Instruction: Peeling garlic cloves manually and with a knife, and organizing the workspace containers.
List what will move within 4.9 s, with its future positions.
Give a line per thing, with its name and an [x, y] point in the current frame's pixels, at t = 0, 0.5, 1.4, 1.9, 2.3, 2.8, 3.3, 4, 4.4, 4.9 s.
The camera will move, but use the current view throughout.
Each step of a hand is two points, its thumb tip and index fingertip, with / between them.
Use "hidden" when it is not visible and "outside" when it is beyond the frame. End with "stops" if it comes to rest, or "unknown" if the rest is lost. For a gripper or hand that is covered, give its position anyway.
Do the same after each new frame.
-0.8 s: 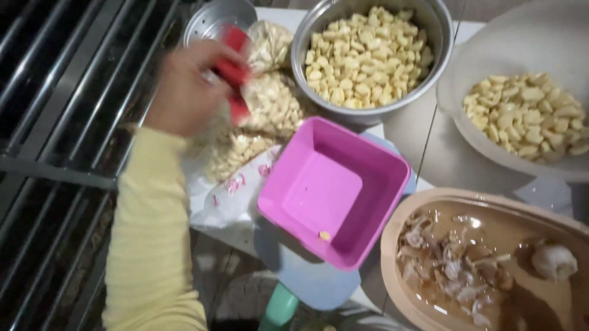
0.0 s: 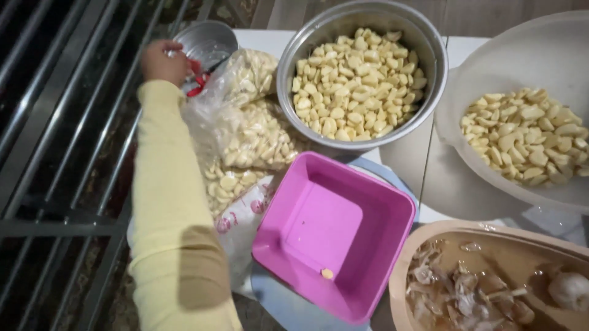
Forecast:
red-handled scissors: [198, 78] [195, 60] stops
green-handled knife: hidden hidden [447, 306] [454, 296] [438, 282] [440, 280] [439, 283] [442, 288] stops
bunch of garlic skins: [456, 296] [456, 296] [456, 296] [456, 296] [456, 296] [456, 296] [456, 296] [456, 296] [438, 299] [431, 297]
partial garlic head with white skin: hidden hidden hidden hidden hidden hidden [505, 275] [526, 268] stops
left hand: [181, 56]/[183, 48] [298, 228]/[314, 229] [464, 327]/[482, 314] [466, 327]/[476, 303] [445, 314]/[449, 289] [449, 317]/[452, 288] [451, 318]/[452, 292] [452, 320]/[457, 297] [453, 320]/[459, 299] [451, 320]/[455, 320]

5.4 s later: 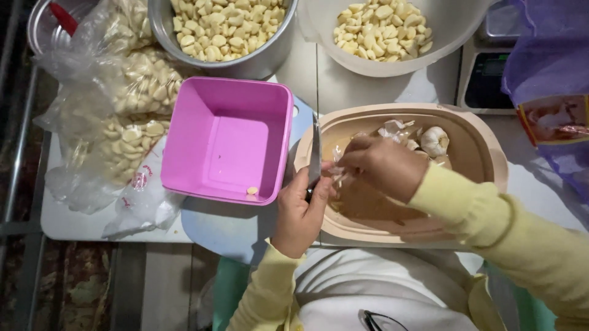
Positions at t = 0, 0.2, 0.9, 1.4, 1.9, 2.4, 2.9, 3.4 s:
green-handled knife: [315, 161] [310, 159] [212, 195] [179, 200] [192, 193] [489, 205] [541, 195] outside
bunch of garlic skins: [341, 175] [349, 152] [221, 124] [227, 157] [227, 158] [239, 157] stops
left hand: [326, 178]/[334, 167] [321, 177]/[330, 168] [236, 208]/[244, 187] [199, 205]/[209, 187] [214, 198]/[221, 180] [463, 215]/[478, 202] [521, 231]/[505, 217] outside
right hand: [353, 177]/[349, 174] [360, 160]/[347, 148] [222, 131]/[223, 128] [248, 175]/[235, 162] [230, 166]/[231, 149] [379, 32]/[388, 9] [455, 17]/outside [444, 36]/[446, 10]

